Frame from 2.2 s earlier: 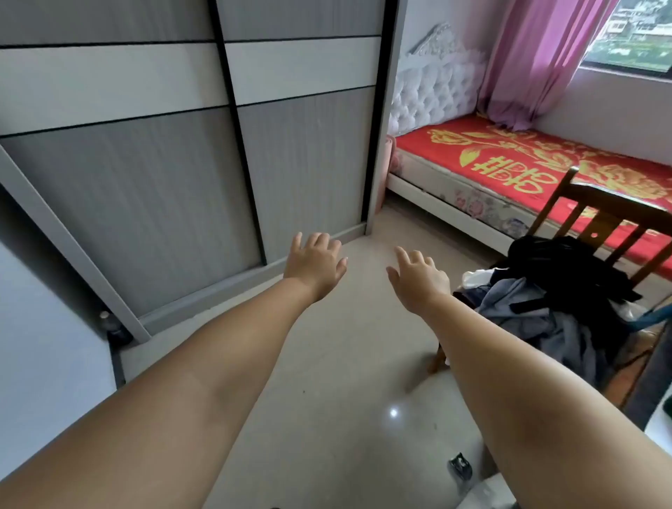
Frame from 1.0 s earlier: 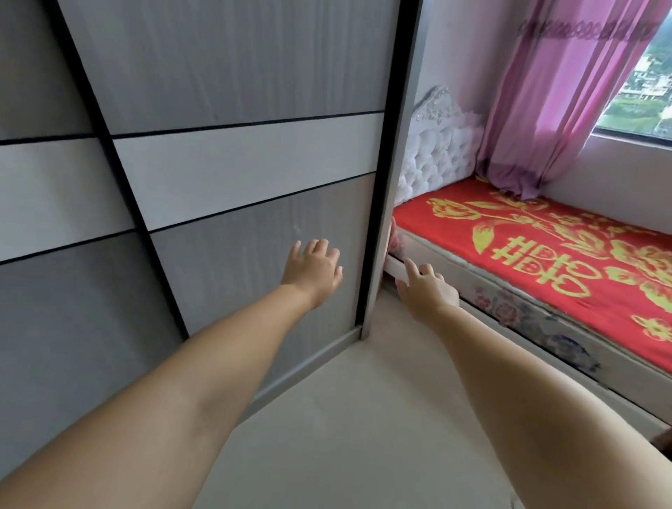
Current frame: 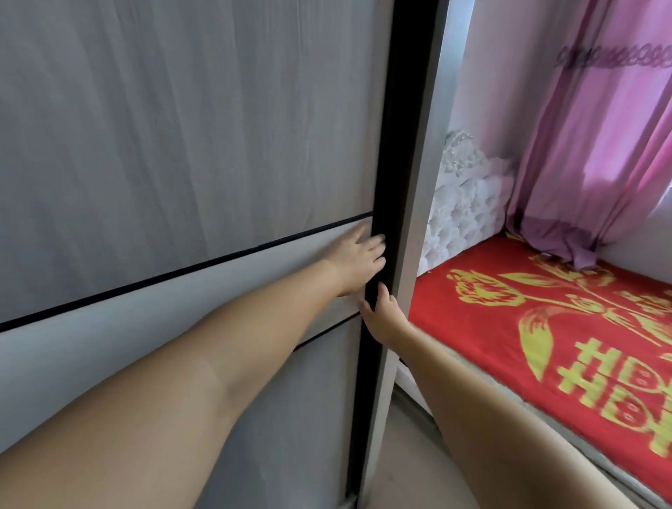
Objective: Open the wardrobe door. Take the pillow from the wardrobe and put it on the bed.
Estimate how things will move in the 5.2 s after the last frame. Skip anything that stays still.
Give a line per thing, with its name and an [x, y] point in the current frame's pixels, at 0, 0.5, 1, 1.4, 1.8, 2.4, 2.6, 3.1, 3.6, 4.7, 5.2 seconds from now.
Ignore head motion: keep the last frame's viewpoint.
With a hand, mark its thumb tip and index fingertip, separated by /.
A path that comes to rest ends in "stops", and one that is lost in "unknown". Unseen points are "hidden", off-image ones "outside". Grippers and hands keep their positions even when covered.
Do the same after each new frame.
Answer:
grey sliding wardrobe door with white band: [205, 294] [181, 331] [2, 389] outside hidden hidden hidden hidden hidden hidden hidden
blue-grey pillow with butterfly motif: hidden hidden hidden outside outside outside outside outside outside [207, 420] [202, 351]
left hand: [368, 270]/[386, 253] [344, 274]/[349, 264] [246, 318]/[256, 303] [53, 392]/[64, 407] outside outside outside [137, 485]/[131, 458] [185, 441]/[179, 423] [166, 443]/[167, 445] [174, 372]/[178, 369]
right hand: [360, 299]/[380, 283] [355, 297]/[355, 293] [259, 345]/[266, 340] [123, 422]/[128, 435] outside outside outside [221, 431]/[228, 422] [239, 414]/[246, 400] [243, 420]/[244, 418] [249, 357]/[249, 358]

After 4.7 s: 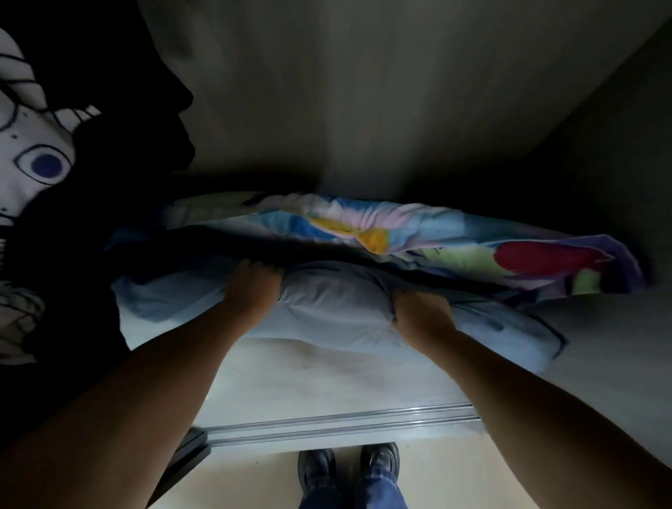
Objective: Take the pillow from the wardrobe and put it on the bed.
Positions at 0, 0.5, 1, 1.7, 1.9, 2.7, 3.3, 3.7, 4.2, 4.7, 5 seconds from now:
blue-grey pillow with butterfly motif: [336, 306] [437, 385] hidden hidden hidden hidden hidden hidden hidden hidden hidden
left hand: [268, 288]/[269, 287] [286, 204]/[300, 190] [545, 486]/[532, 398] unknown
right hand: [392, 309]/[394, 300] [499, 261]/[486, 251] unknown

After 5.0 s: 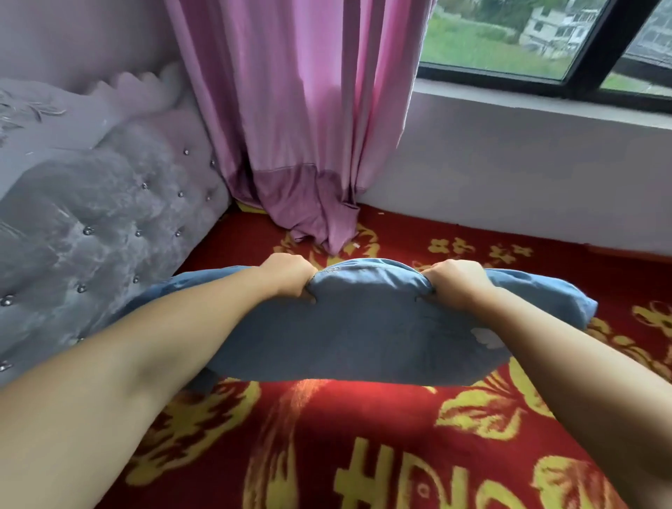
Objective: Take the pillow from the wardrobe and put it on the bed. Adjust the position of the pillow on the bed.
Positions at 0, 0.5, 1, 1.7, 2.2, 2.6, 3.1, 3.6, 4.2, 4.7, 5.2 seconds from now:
blue-grey pillow with butterfly motif: [357, 325] [331, 270] [340, 224] [256, 218] [261, 222] [260, 203] [260, 220] [266, 216] [257, 223] stops
left hand: [316, 302]/[308, 287] [291, 252]/[284, 240] [305, 228]/[293, 228] [215, 222]/[206, 221] [231, 217]/[219, 222] [208, 198]/[197, 202] [210, 278]/[205, 300] [218, 275]/[201, 297] [203, 186]/[186, 184] [119, 149]/[100, 137] [215, 111]/[206, 105]
right hand: [422, 289]/[423, 287] [380, 237]/[386, 230] [368, 191]/[369, 186] [273, 183]/[280, 174] [271, 188]/[275, 182] [241, 171]/[228, 166] [262, 216]/[255, 205] [266, 206]/[258, 198] [236, 166]/[235, 166] [201, 128]/[204, 126] [267, 107]/[268, 99]

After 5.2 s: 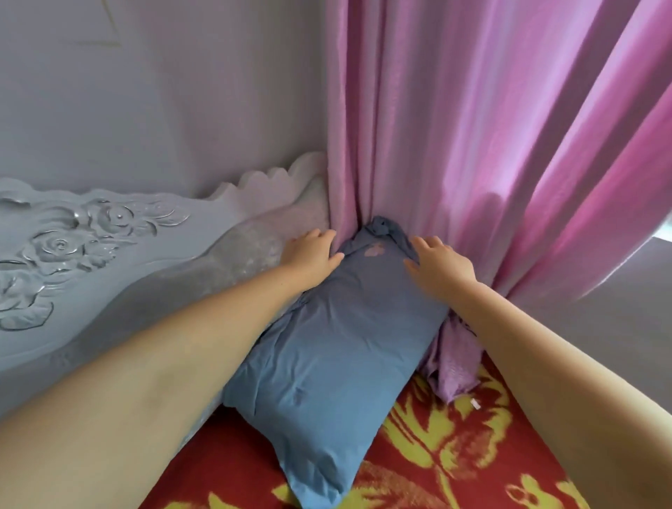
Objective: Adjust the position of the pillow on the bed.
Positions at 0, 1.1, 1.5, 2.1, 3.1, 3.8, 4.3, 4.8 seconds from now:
left hand: [340, 252]/[331, 237] [192, 369]/[178, 345] [337, 351]/[329, 322] outside/[587, 495] outside outside unknown
right hand: [410, 256]/[412, 239] [284, 353]/[279, 336] [424, 371]/[427, 344] outside outside outside outside unknown

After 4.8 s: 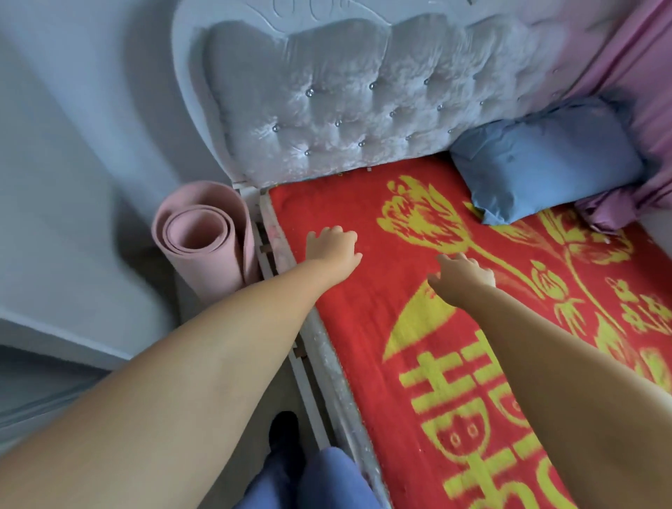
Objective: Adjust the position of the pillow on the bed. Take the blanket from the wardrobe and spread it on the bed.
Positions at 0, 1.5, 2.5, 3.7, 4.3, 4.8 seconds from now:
multicoloured feather-print pillow: hidden [3, 258] [3, 258] outside outside outside
left hand: [358, 249]/[350, 240] outside outside outside outside outside
right hand: [433, 272]/[439, 259] outside outside outside outside outside

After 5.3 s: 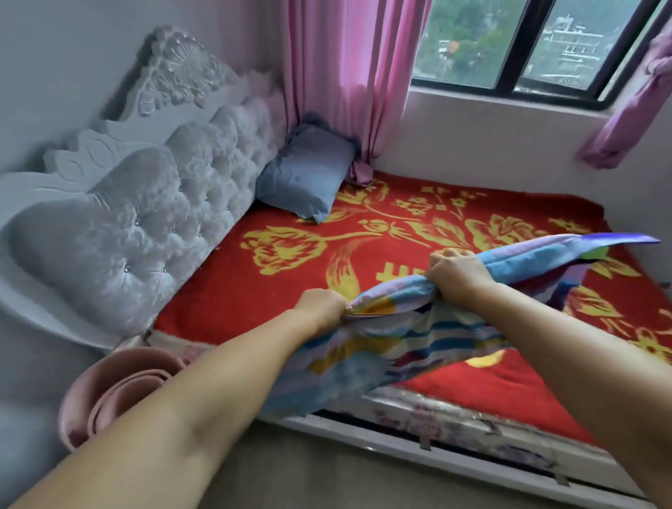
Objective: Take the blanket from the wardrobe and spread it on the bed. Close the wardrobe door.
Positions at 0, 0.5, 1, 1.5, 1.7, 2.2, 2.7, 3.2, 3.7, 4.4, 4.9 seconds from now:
multicoloured feather-print pillow: [399, 331] [326, 250] [264, 259] [260, 289] [264, 288] [273, 251] stops
left hand: [336, 312]/[335, 316] [280, 233]/[283, 238] [225, 241]/[224, 245] [230, 267]/[212, 262] [236, 258]/[222, 262] [235, 233]/[225, 232] [225, 261]/[206, 265] [233, 239]/[226, 235] [268, 173]/[266, 166] [295, 168]/[290, 159] [261, 265]/[244, 254]
right hand: [429, 281]/[425, 281] [333, 197]/[330, 195] [267, 213]/[254, 203] [289, 279]/[313, 270] [296, 274]/[315, 277] [295, 248]/[308, 247] [288, 271]/[307, 277] [283, 251]/[296, 244] [294, 180]/[298, 168] [338, 171]/[337, 157] [302, 255]/[292, 240]

